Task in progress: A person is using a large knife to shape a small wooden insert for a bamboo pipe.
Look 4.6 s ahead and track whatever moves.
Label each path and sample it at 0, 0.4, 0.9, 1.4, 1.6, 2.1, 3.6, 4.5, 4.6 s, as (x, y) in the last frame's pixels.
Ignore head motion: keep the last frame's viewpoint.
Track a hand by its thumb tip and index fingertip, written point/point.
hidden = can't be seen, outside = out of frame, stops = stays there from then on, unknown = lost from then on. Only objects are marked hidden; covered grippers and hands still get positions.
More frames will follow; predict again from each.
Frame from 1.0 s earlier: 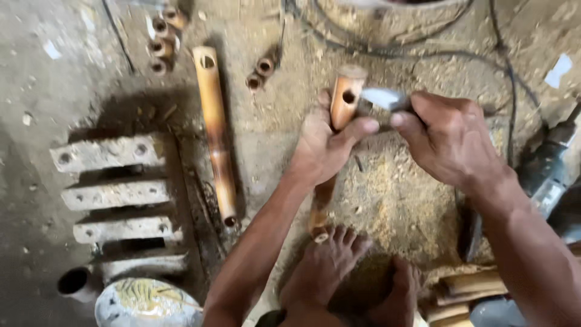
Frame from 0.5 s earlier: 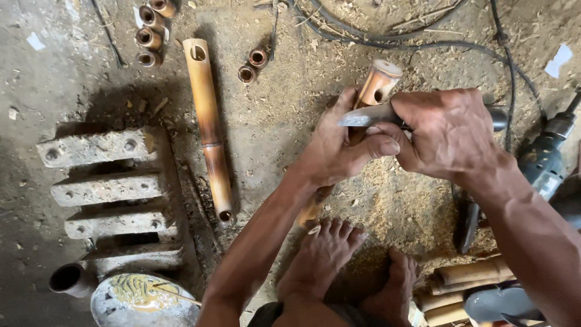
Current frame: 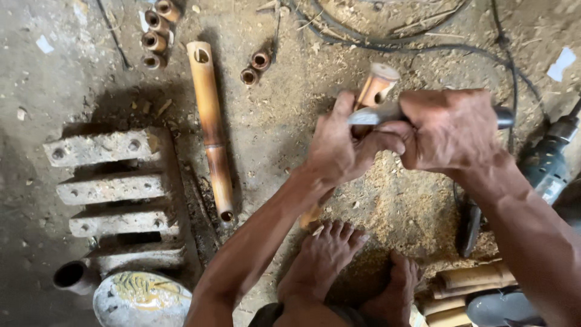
large carving knife with black handle: (425, 116) (408, 107) (416, 117) (407, 116) (408, 116) (407, 113) (436, 132) (423, 126) (426, 120)
left hand: (353, 94)/(384, 109) (393, 122)/(372, 101) (395, 142)/(380, 109) (394, 144)/(373, 108) (395, 140)/(376, 105) (391, 138)/(382, 101) (398, 149)/(383, 118) (402, 135)/(375, 112) (400, 128)/(380, 112)
right hand: (390, 137)/(413, 130) (385, 124)/(403, 126) (386, 121)/(407, 137) (380, 132)/(396, 135) (379, 135)/(399, 134) (386, 133)/(404, 136) (402, 133)/(417, 144) (409, 123)/(408, 125) (413, 121)/(415, 121)

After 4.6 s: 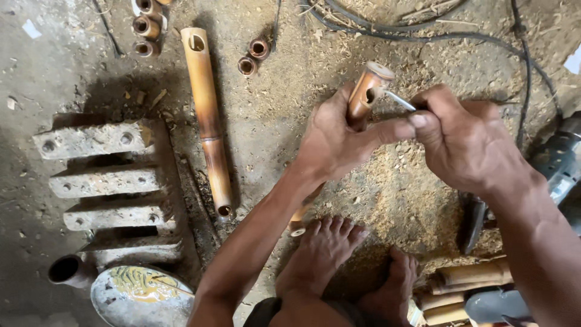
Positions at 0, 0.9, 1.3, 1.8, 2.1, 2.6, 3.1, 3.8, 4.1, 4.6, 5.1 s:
bamboo pipe with carved hole and capped end: (340, 147) (338, 140) (343, 141) (326, 142) (330, 142) (333, 147) (337, 148) (324, 137) (327, 154) (330, 180) (331, 180)
large carving knife with black handle: (434, 118) (422, 114) (421, 114) (435, 121) (428, 130) (437, 125) (440, 127) (417, 145) (427, 169) (439, 151) (403, 135)
weathered wooden plank: hidden hidden hidden hidden hidden hidden hidden (442, 121) (442, 121) (442, 121) (382, 123)
broad cleaver with rounded blade: (478, 202) (478, 202) (478, 202) (478, 202) (478, 202) (478, 202) (478, 202) (478, 202) (478, 202) (478, 202) (465, 179)
left hand: (406, 128)/(384, 108) (400, 92)/(375, 115) (396, 92)/(372, 126) (392, 127)/(373, 108) (389, 123)/(381, 109) (386, 123)/(389, 112) (384, 110)/(392, 104) (376, 98)/(352, 101) (369, 120)/(356, 109) (364, 152)/(350, 164) (363, 153)/(346, 158)
right hand: (420, 119)/(422, 119) (401, 107)/(411, 124) (399, 120)/(414, 142) (421, 109)/(421, 135) (394, 118)/(396, 107) (392, 122)/(398, 100) (392, 115)/(403, 103) (398, 124)/(419, 134) (412, 136)/(412, 147) (411, 142)/(422, 113) (373, 140)/(385, 133)

